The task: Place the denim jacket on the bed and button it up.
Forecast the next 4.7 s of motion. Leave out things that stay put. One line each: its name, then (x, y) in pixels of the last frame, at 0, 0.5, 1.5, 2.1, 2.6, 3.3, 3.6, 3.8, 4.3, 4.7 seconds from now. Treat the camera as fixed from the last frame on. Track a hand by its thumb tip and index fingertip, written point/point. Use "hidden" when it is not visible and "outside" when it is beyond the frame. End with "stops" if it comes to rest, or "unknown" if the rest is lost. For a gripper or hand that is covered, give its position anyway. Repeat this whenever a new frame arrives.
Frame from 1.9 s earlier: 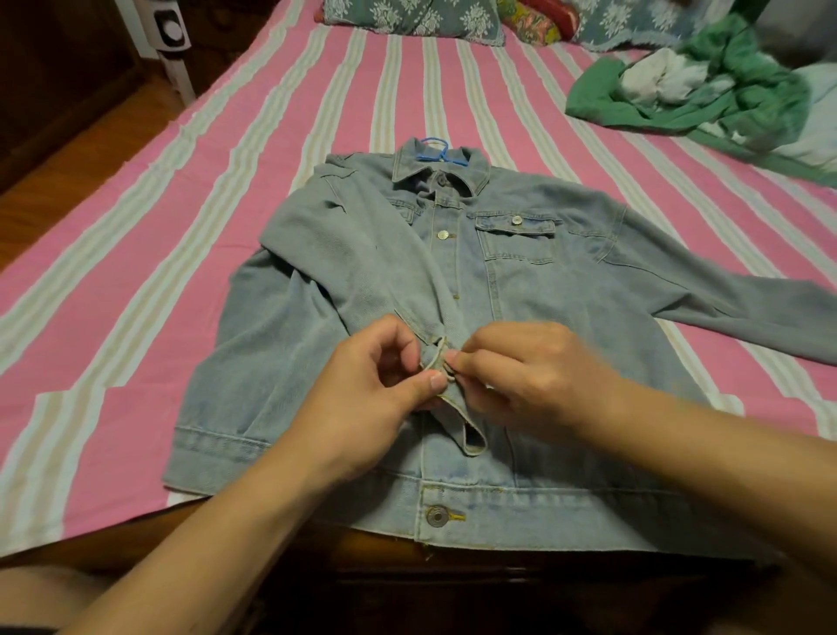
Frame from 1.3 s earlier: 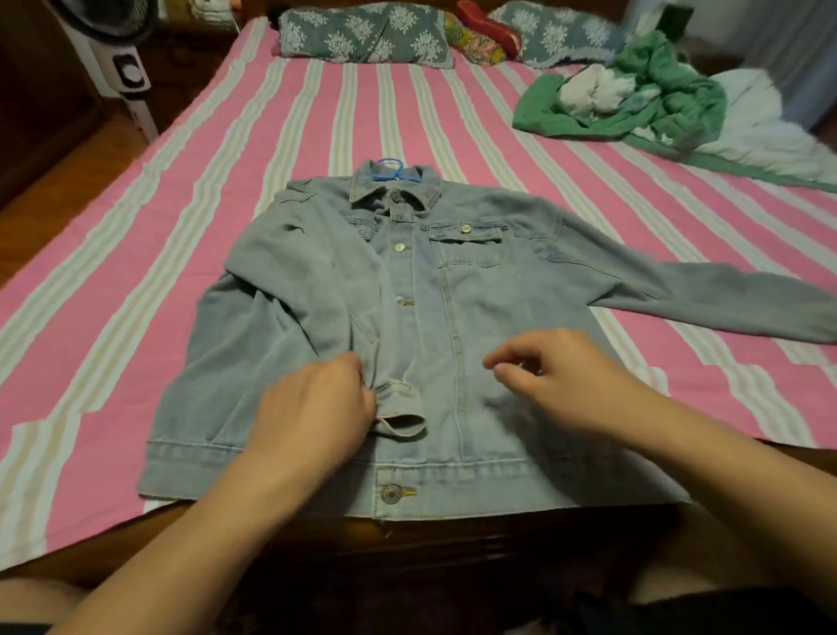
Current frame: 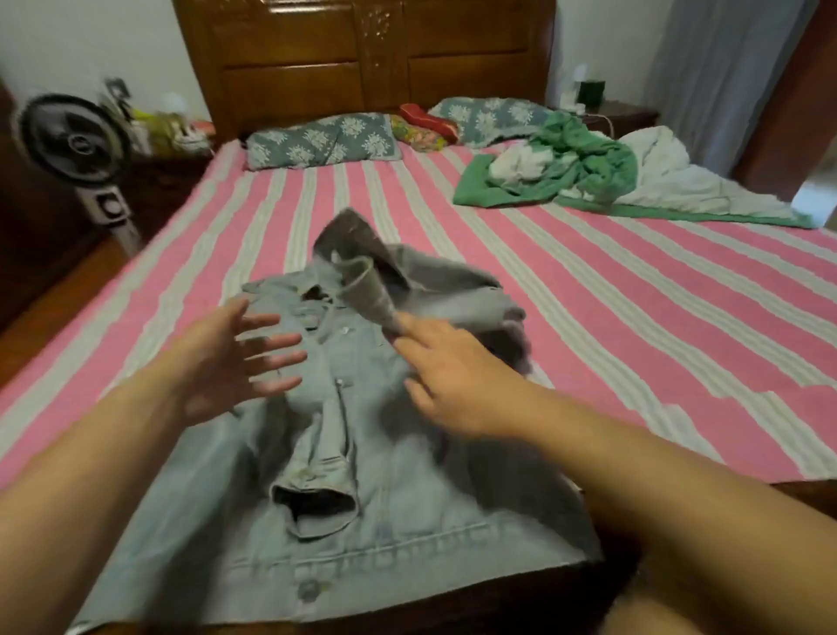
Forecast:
light blue denim jacket: (347, 419) (322, 418) (312, 412) (307, 414) (300, 412) (298, 413) (295, 417) (298, 415) stops
left hand: (256, 303)/(283, 324) (277, 429)/(288, 401) (271, 435)/(265, 438) (289, 423)/(288, 435) (291, 423)/(283, 422) (306, 451)/(311, 448) (309, 454)/(312, 456) (309, 460)/(313, 453) (308, 444)/(312, 432) (299, 445)/(306, 446)
right hand: (410, 378)/(392, 342) (338, 421)/(330, 430) (343, 438)/(333, 386) (312, 504)/(317, 493) (347, 413)/(320, 401) (334, 442)/(318, 450) (335, 445)/(325, 446) (334, 449)/(324, 446) (338, 437)/(319, 424) (338, 452)/(327, 442)

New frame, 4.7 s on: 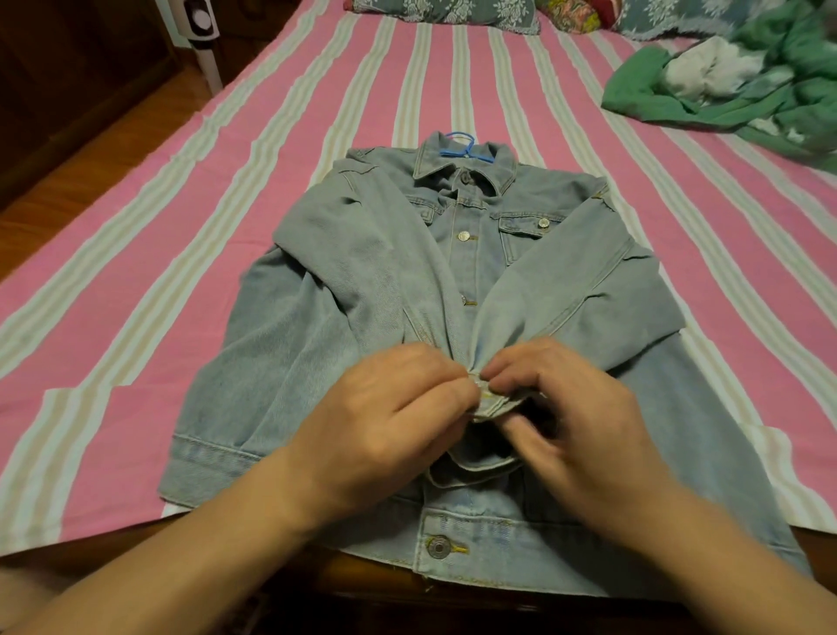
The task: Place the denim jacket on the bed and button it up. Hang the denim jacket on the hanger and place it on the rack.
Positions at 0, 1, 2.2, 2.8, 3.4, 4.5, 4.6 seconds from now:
light blue denim jacket: (464, 336) (469, 340) (470, 336) (459, 331) (457, 323) outside hidden
dark blue hanger: (466, 153) (466, 153) (466, 153) (466, 153) (466, 153) outside outside
left hand: (460, 380)/(462, 381) (453, 406)/(465, 397) (417, 353)/(413, 348) (345, 261)/(355, 268) (394, 252)/(388, 232) outside unknown
right hand: (496, 399)/(493, 385) (492, 394)/(497, 389) (643, 328)/(632, 314) (635, 251)/(602, 236) (524, 178)/(527, 168) outside outside

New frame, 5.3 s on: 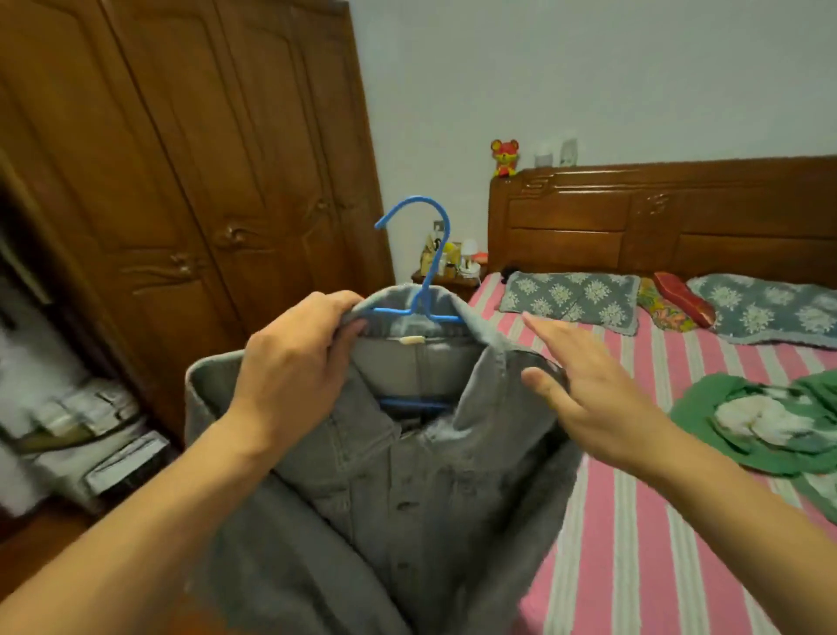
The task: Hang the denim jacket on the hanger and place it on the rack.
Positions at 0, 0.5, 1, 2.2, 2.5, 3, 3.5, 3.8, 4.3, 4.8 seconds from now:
light blue denim jacket: (399, 504) (101, 589) outside outside hidden hidden hidden hidden hidden hidden
dark blue hanger: (418, 310) outside outside hidden hidden hidden hidden hidden hidden hidden
left hand: (355, 318)/(359, 303) outside outside unknown
right hand: (523, 366)/(517, 317) (133, 379)/(130, 382) outside outside unknown

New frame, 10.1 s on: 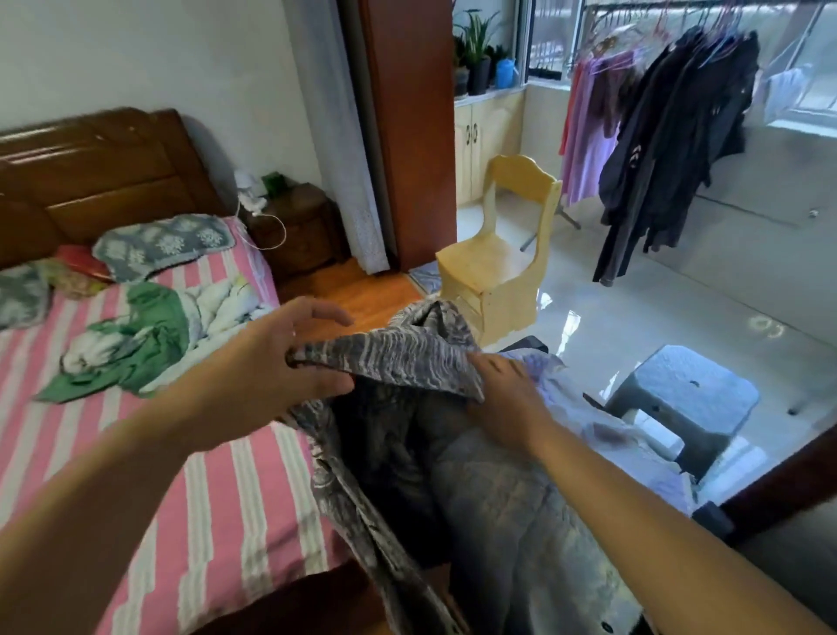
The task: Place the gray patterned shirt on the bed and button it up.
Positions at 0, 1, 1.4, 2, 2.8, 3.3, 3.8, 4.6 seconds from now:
pale blue wire hanger: (62, 519) (62, 519) (62, 519) (62, 519) (62, 519) (62, 519) (62, 519) outside
gray patterned shirt: (386, 419) outside outside hidden outside outside outside outside
left hand: (356, 378)/(355, 321) outside unknown
right hand: (471, 400)/(468, 358) outside outside unknown

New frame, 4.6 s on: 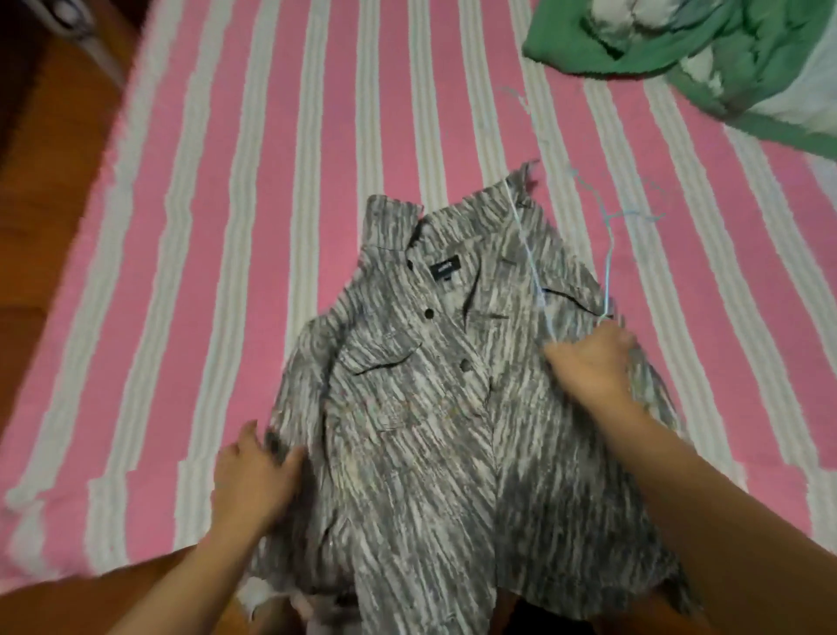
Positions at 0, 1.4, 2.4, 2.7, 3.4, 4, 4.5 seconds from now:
pale blue wire hanger: (573, 242) (495, 314) (437, 245) (421, 258) stops
gray patterned shirt: (464, 412) (409, 397) (394, 356) (415, 356) (410, 361) (387, 398) (404, 460)
left hand: (302, 447)/(262, 433) (347, 356)/(335, 346) (403, 411)/(386, 415) (398, 309)/(406, 277) (409, 308)/(411, 278) (330, 532)/(314, 496) outside
right hand: (544, 346)/(595, 336) (571, 404)/(595, 372) (457, 283)/(467, 215) (544, 280)/(560, 218) (429, 314)/(430, 285) (422, 520)/(437, 462) outside/(471, 610)

